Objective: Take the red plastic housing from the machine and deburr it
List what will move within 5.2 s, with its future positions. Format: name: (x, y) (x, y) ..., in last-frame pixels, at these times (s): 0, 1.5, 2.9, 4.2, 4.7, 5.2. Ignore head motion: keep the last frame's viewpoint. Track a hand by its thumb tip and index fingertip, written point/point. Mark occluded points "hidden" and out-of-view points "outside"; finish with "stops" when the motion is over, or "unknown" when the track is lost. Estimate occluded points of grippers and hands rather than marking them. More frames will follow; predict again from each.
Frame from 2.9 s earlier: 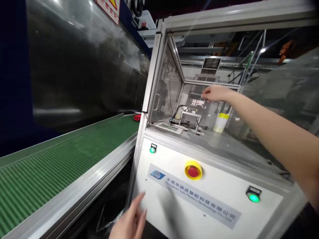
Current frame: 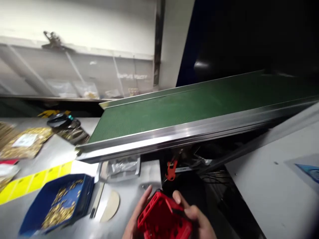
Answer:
red and black plastic housing: (164, 218) outside outside outside outside outside
small metal nail clipper: hidden (146, 198) (146, 198) (158, 207) outside outside
left hand: (150, 225)/(156, 190) outside outside outside outside outside
right hand: (184, 212)/(177, 208) outside (179, 225)/outside (159, 208)/(159, 208) outside outside

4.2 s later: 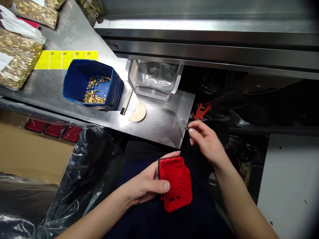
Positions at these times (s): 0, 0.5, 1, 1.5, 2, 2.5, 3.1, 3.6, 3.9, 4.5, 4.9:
red and black plastic housing: (175, 184) (175, 179) (178, 181) (176, 184) (176, 184) (176, 188) (169, 180) (161, 172) (170, 176) (169, 171) (169, 162)
small metal nail clipper: (189, 129) (177, 166) (185, 158) (187, 134) (177, 167) (173, 165) (168, 119) (163, 115) stops
left hand: (171, 188)/(178, 155) (184, 191)/(187, 172) (182, 192)/(186, 162) (172, 184)/(177, 154) (177, 190)/(181, 157) (180, 187)/(191, 172) (162, 164)/(181, 158) (153, 173)/(173, 150) (168, 188)/(183, 159) (168, 173)/(172, 146) (158, 143)/(169, 142)
right hand: (187, 130)/(185, 130) (179, 173)/(175, 168) (187, 159)/(185, 156) (183, 139)/(186, 134) (183, 174)/(178, 170) (182, 172)/(174, 166) (166, 121)/(167, 119) (184, 147)/(180, 142) (183, 162)/(176, 157) (189, 173)/(186, 163) (175, 180)/(171, 179)

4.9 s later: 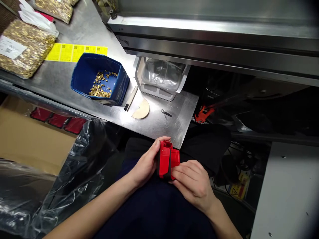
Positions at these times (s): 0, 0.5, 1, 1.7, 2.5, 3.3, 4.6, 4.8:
left hand: (159, 140)/(170, 140) (165, 144)/(174, 139) (172, 161)/(175, 139) (169, 157)/(177, 145) (167, 153)/(175, 144) (174, 189)/(159, 133) (175, 162)/(172, 141) (169, 148)/(171, 143)
right hand: (173, 178)/(170, 177) (177, 176)/(176, 181) (177, 170)/(176, 176) (173, 169)/(172, 175) (171, 170)/(171, 177) (182, 174)/(175, 185) (174, 169)/(171, 172) (170, 167)/(168, 165)

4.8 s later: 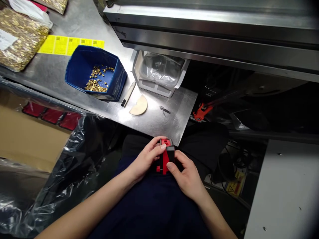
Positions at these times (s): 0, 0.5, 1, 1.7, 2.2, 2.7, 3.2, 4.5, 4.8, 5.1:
red and black plastic housing: (165, 157) (170, 151) (169, 161) (122, 176) (129, 176) (133, 175) stops
beige half-round pad: (139, 106) (139, 106) (139, 106) (136, 113) (137, 177) (141, 169) (136, 171) (138, 172) (139, 171) (136, 175)
left hand: (167, 144)/(169, 140) (178, 173)/(166, 132) (154, 147)/(169, 136) (111, 155)/(133, 146) (129, 152)/(144, 148) (132, 153)/(143, 154) (134, 150)/(146, 154) (132, 148)/(146, 154) (133, 147)/(145, 155) (135, 147)/(144, 155)
right hand: (168, 163)/(165, 161) (180, 150)/(173, 150) (174, 156)/(167, 152) (142, 119)/(138, 109) (146, 186)/(144, 183) (145, 177)/(151, 178) (142, 178)/(148, 179) (145, 173)/(147, 173) stops

